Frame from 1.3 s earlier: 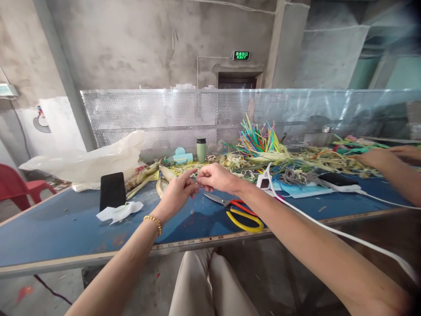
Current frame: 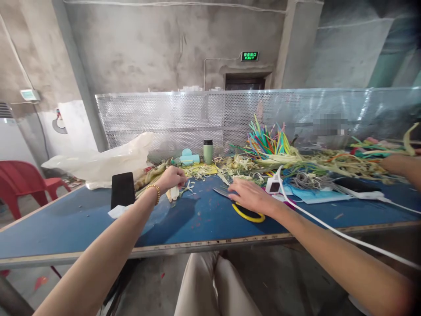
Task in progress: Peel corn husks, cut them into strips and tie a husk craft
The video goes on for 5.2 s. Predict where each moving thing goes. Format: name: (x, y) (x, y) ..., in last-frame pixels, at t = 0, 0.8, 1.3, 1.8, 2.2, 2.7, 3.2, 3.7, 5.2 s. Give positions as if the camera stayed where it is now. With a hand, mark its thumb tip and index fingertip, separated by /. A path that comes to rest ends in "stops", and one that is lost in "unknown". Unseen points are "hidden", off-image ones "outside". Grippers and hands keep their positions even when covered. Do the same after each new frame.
small folded pale husk strip: hidden (197, 168) (200, 171) (203, 174) (205, 176) stops
left hand: (188, 181)/(186, 183) (196, 172)/(194, 177) (190, 187)/(189, 187) (201, 180)/(199, 183) (209, 179)/(205, 182) (210, 181)/(207, 180) (210, 179)/(206, 178) (209, 181)/(207, 181) (206, 181)/(205, 181)
right hand: (228, 194)/(228, 194) (201, 171)/(200, 172) (207, 171)/(208, 175) (208, 171)/(207, 173) (206, 173)/(206, 176) (206, 176)/(206, 177) (207, 176)/(206, 178) (207, 177)/(207, 179) (207, 170)/(209, 178)

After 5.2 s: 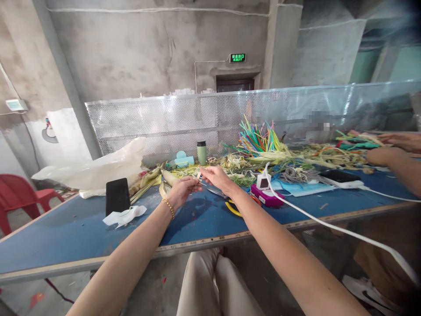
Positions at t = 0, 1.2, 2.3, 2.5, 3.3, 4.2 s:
small folded pale husk strip: (199, 176) (198, 180) (198, 186) (200, 186) (197, 186) (197, 183)
right hand: (199, 171)/(202, 179) (202, 176)/(202, 180) stops

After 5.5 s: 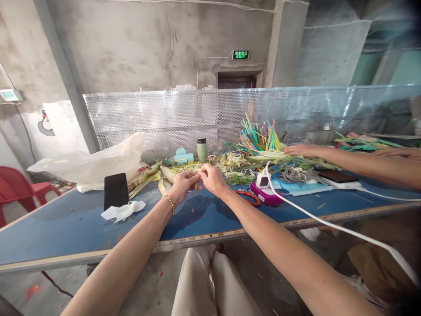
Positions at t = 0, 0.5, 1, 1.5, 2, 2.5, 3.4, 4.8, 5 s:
left hand: (204, 175)/(200, 178) (203, 179)/(199, 181) (200, 176)/(196, 177) (200, 177)/(198, 177) (200, 178)/(199, 178) (204, 180)/(201, 181) (201, 178)/(197, 179) (201, 184)/(197, 182) (201, 182)/(197, 183)

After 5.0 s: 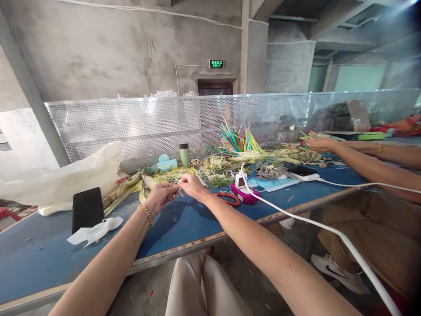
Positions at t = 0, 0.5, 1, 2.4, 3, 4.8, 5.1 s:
small folded pale husk strip: (178, 187) (178, 188) (173, 182) (176, 173) (173, 166) (180, 177) (179, 177)
left hand: (181, 188)/(178, 189) (181, 188)/(176, 189) (175, 183)/(172, 185) (178, 174)/(177, 176) (176, 166)/(174, 168) (182, 176)/(181, 179) (182, 176)/(181, 179)
right hand: (179, 184)/(181, 187) (178, 184)/(182, 189) (204, 172)/(204, 172) (204, 140)/(206, 143) (188, 158)/(190, 161) (201, 168)/(200, 170) (203, 164)/(203, 167)

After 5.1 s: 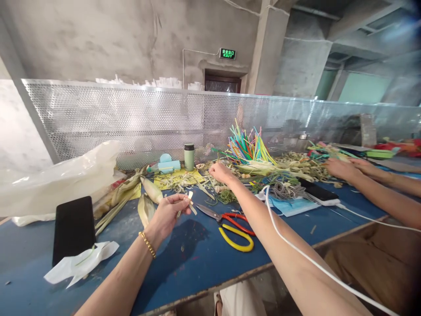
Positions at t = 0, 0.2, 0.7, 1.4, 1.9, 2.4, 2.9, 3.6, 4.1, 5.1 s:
tangled bundle of green string: (226, 195) (226, 195) (226, 195) (226, 195) (226, 195) (226, 195) (224, 180) (223, 181) (220, 188) (219, 191)
short pale corn husk piece: hidden hidden hidden hidden (232, 198) (232, 198) (229, 197) (223, 197) (223, 197) (215, 177)
right hand: (212, 175)/(211, 177) (208, 185)/(209, 183) (217, 159)/(215, 164) (212, 198)/(210, 202) (213, 158)/(215, 159) (216, 173)/(213, 169) (224, 163)/(224, 166) (220, 168)/(220, 165) (223, 186)/(221, 187) (215, 164)/(219, 170)

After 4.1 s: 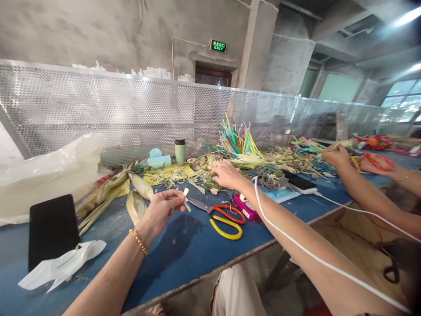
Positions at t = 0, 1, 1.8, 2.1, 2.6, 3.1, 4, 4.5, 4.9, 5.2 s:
small folded pale husk strip: (185, 197) hidden (173, 189) (172, 186) (189, 205) (184, 199) (171, 187) (166, 185) (166, 184) (170, 187)
tangled bundle of green string: (211, 180) (210, 182) (204, 203) (196, 212) (196, 212) (196, 212) (182, 199) (220, 185) (221, 189) (221, 189)
short pale corn husk piece: (214, 190) (207, 169) (169, 181) (165, 176) (186, 165) hidden hidden hidden hidden hidden
left hand: (188, 197)/(186, 198) (189, 197)/(186, 198) (174, 187)/(172, 187) (173, 185)/(171, 186) (190, 204)/(190, 205) (186, 200)/(184, 202) (174, 188)/(172, 190) (169, 186)/(167, 185) (170, 185)/(170, 185) (171, 186)/(172, 188)
right hand: (214, 179)/(212, 180) (207, 157)/(211, 164) (182, 185)/(190, 193) (191, 180)/(189, 179) (189, 156)/(189, 154) (216, 194)/(212, 189) (186, 201)/(191, 202) (223, 178)/(222, 182) (196, 170)/(197, 174) (178, 172)/(178, 176)

